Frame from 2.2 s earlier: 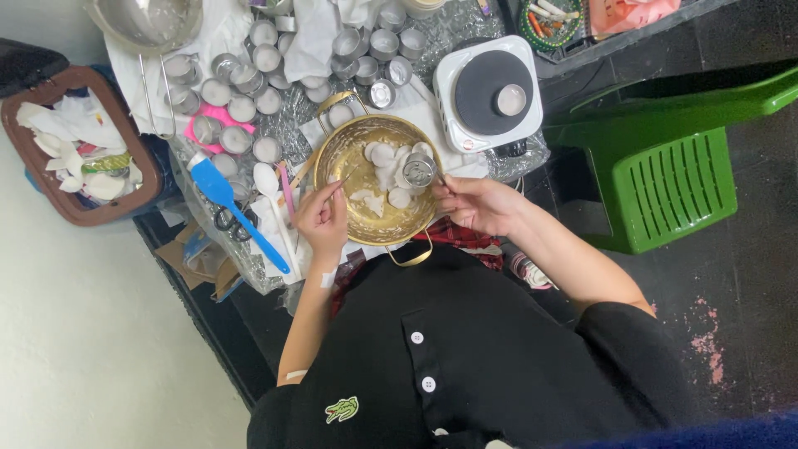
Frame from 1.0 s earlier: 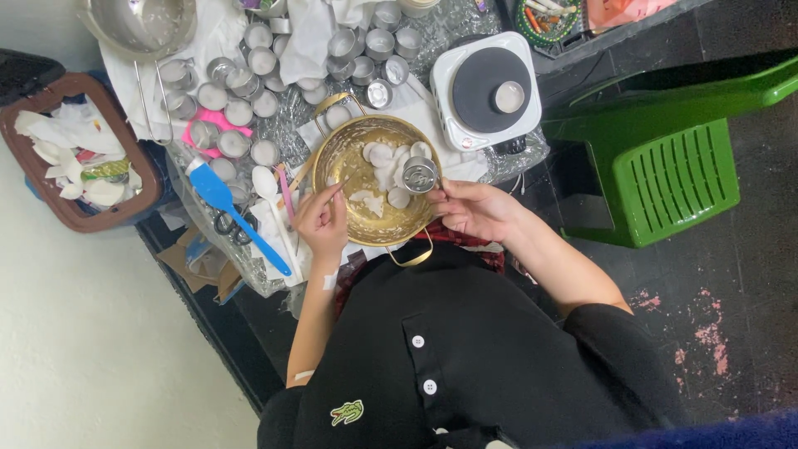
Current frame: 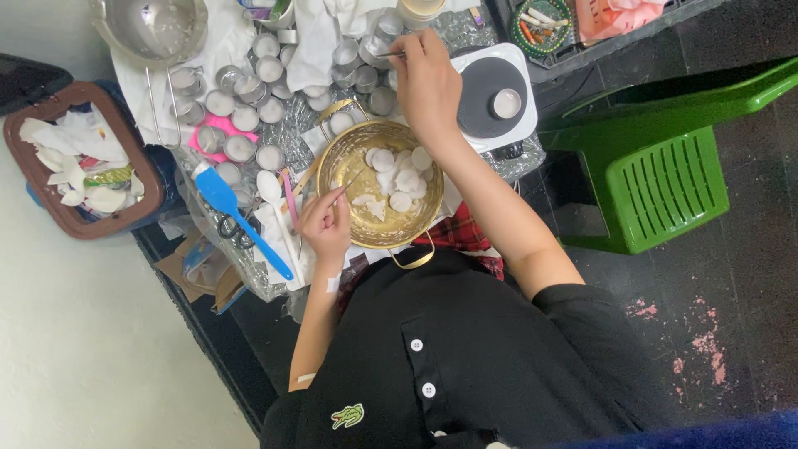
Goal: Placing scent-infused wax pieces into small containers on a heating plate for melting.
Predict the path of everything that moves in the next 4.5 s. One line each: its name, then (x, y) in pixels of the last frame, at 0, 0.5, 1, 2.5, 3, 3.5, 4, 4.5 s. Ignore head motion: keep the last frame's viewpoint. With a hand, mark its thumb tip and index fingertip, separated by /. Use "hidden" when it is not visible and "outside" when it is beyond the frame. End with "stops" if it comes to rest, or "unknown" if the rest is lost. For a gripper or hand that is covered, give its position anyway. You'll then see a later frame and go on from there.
metal tweezers: (394, 54) (480, 88) (536, 131) (518, 138) stops
thin metal pick: (353, 180) (356, 182) (359, 187) (407, 166) (451, 144) (495, 123) (487, 126) (480, 128)
small aluminium tealight cup: (375, 50) (381, 67) hidden hidden hidden hidden hidden hidden
small aluminium tealight cup: (506, 104) (506, 104) (506, 104) (499, 123) stops
left hand: (342, 197)/(341, 187) (343, 198)/(342, 188) (350, 199)/(353, 191) (396, 175)/(400, 171) (476, 137)/(466, 146) (489, 128)/(479, 137) (485, 138)/(473, 144) (473, 130)/(464, 137)
right hand: (393, 59)/(398, 50) (485, 94)/(490, 83) (544, 138)/(549, 129) (522, 139)/(526, 133) (519, 141)/(523, 136) (517, 142)/(522, 136) (517, 142)/(522, 136) (522, 141)/(529, 136)

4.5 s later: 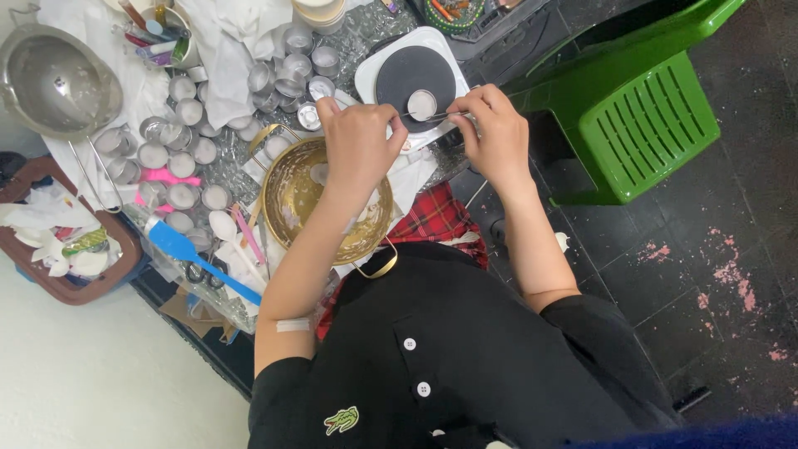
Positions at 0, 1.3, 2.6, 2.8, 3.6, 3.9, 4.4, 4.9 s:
thin metal pick: (404, 114) (413, 99) (408, 108) (413, 103) (410, 109) (413, 117) (416, 99) (410, 109)

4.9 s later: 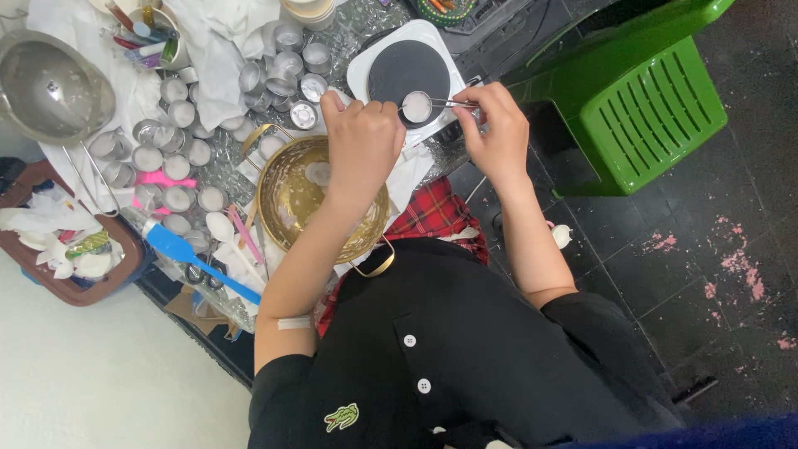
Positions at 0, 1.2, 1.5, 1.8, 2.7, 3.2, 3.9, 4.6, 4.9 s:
metal tweezers: (453, 104) (451, 100) (455, 108) (330, 159) (286, 139) (339, 163) (330, 177) (357, 209) (373, 201)
thin metal pick: (403, 107) (410, 103) (333, 139) (245, 213) (243, 189) (242, 171) (247, 178) (304, 186) (323, 188)
small aluminium tealight cup: (211, 198) (211, 198) (211, 198) (211, 198) (214, 200) (291, 186) (297, 195) (325, 206) (347, 200)
left hand: (395, 119)/(387, 129) (402, 119)/(394, 127) (328, 158)/(326, 152) (244, 226)/(255, 226) (231, 194)/(204, 203) (297, 198)/(273, 203) (301, 210)/(273, 215) (339, 214)/(301, 205) (354, 215)/(318, 207)
right hand: (456, 109)/(459, 97) (457, 106)/(461, 96) (470, 111)/(457, 118) (335, 160)/(340, 166) (287, 165)/(305, 150) (311, 190)/(337, 173) (328, 185)/(346, 183) (338, 217)/(360, 197) (361, 219)/(373, 196)

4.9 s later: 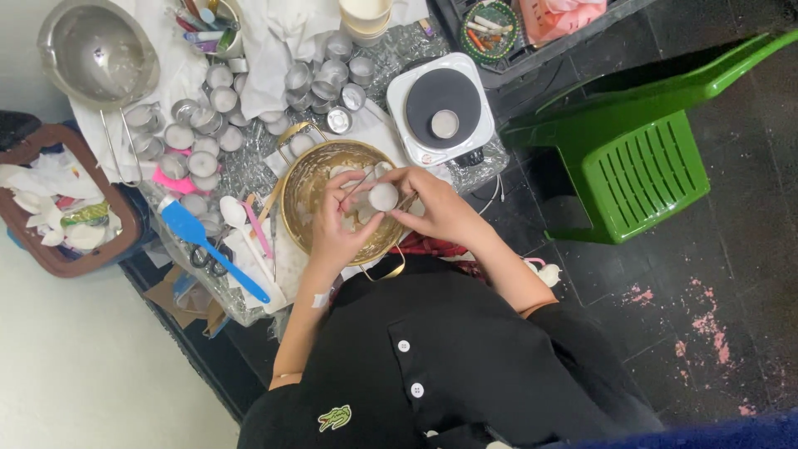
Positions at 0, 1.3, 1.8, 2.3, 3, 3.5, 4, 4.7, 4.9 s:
metal tweezers: (409, 200) (512, 134) (502, 126) (482, 137) stops
thin metal pick: (362, 181) (363, 183) (370, 168) (423, 139) (442, 123) (442, 130) (443, 122) (438, 118) (441, 125)
small aluminium tealight cup: (383, 196) (462, 90) stops
left hand: (384, 212)/(354, 198) (335, 196)/(340, 196) (346, 190)/(348, 183) (402, 152)/(406, 145) (428, 132)/(423, 137) (429, 136)/(424, 141) (429, 129)/(424, 132) (427, 128)/(421, 134) (429, 136)/(422, 141)
right hand: (393, 215)/(411, 195) (525, 140)/(504, 158) (502, 136)/(508, 124) (492, 143)/(491, 133) stops

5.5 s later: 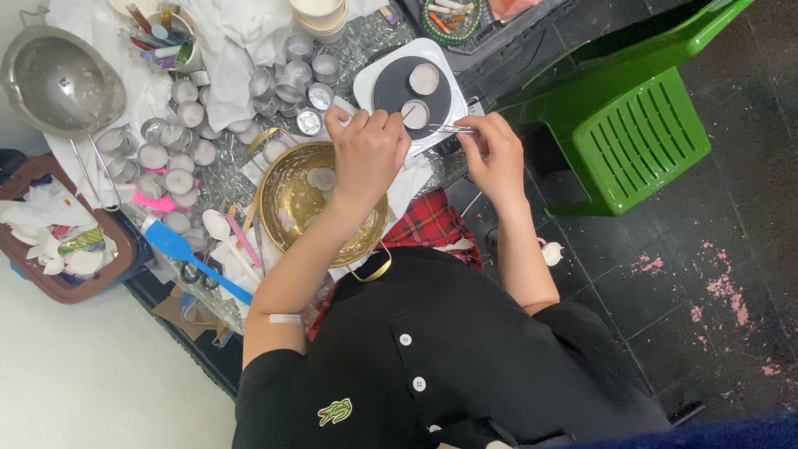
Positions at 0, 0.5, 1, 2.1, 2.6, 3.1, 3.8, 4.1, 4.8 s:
metal tweezers: (450, 128) (450, 128) (450, 127) (449, 127) (444, 128) (437, 130) (338, 185) (334, 183) (342, 186)
thin metal pick: (408, 114) (408, 126) (408, 112) (402, 118) (325, 167) (296, 192) (258, 216) (241, 225) (254, 220)
small aluminium tealight cup: (415, 114) (415, 115) (415, 113) (416, 113) (416, 117) (411, 121) (316, 194) (313, 191) (321, 190)
left hand: (401, 127)/(396, 133) (400, 144)/(392, 150) (400, 128)/(395, 134) (389, 135)/(386, 137) (314, 183)/(315, 180) (292, 209)/(290, 204) (258, 230)/(258, 221) (241, 244)/(242, 234) (253, 238)/(254, 231)
right hand: (461, 134)/(459, 124) (460, 136)/(459, 124) (460, 135)/(458, 124) (452, 134)/(458, 121) (442, 132)/(445, 121) (437, 132)/(440, 125) (346, 182)/(342, 189) (343, 180)/(344, 192) (351, 183)/(351, 195)

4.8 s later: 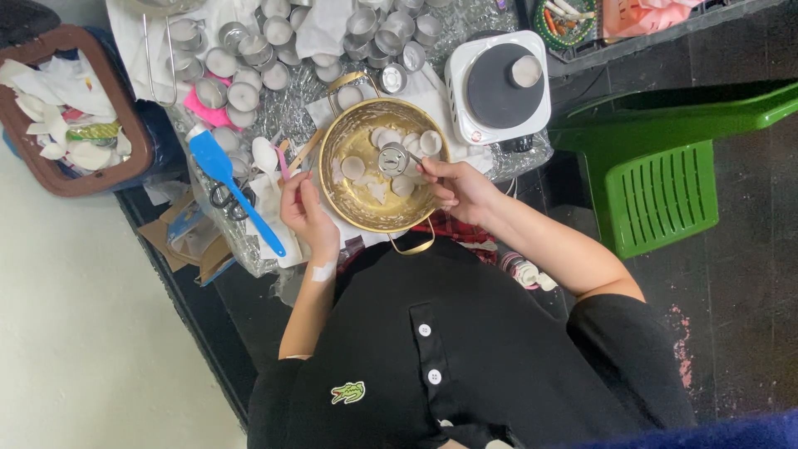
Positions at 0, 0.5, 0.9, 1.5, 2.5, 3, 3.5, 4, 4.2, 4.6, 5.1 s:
metal tweezers: (418, 161) (428, 153) (444, 153) (443, 150) (432, 78) (432, 65) (572, 105) (456, 88) (449, 82) (447, 76) (444, 36)
thin metal pick: (313, 166) (337, 159) (343, 158) (348, 159) (351, 159) (352, 160) (366, 163) stops
small aluminium tealight cup: (393, 158) (406, 150) (424, 145) (422, 142) (423, 63) (421, 62) (445, 74) (441, 77) (438, 75) (436, 68) (432, 31)
left hand: (307, 184)/(309, 176) (324, 176)/(326, 169) (331, 175)/(332, 167) (335, 175)/(336, 168) (338, 175)/(338, 169) (340, 177)/(340, 170) (351, 176)/(353, 171) (354, 177)/(356, 172) stops
right hand: (429, 160)/(423, 172) (439, 155)/(430, 165) (451, 155)/(445, 165) (451, 151)/(444, 159) (437, 78)/(443, 77) (431, 70)/(438, 62) (574, 112)/(583, 106) (458, 93)/(469, 85) (449, 89)/(458, 78) (452, 81)/(457, 73) (445, 39)/(454, 28)

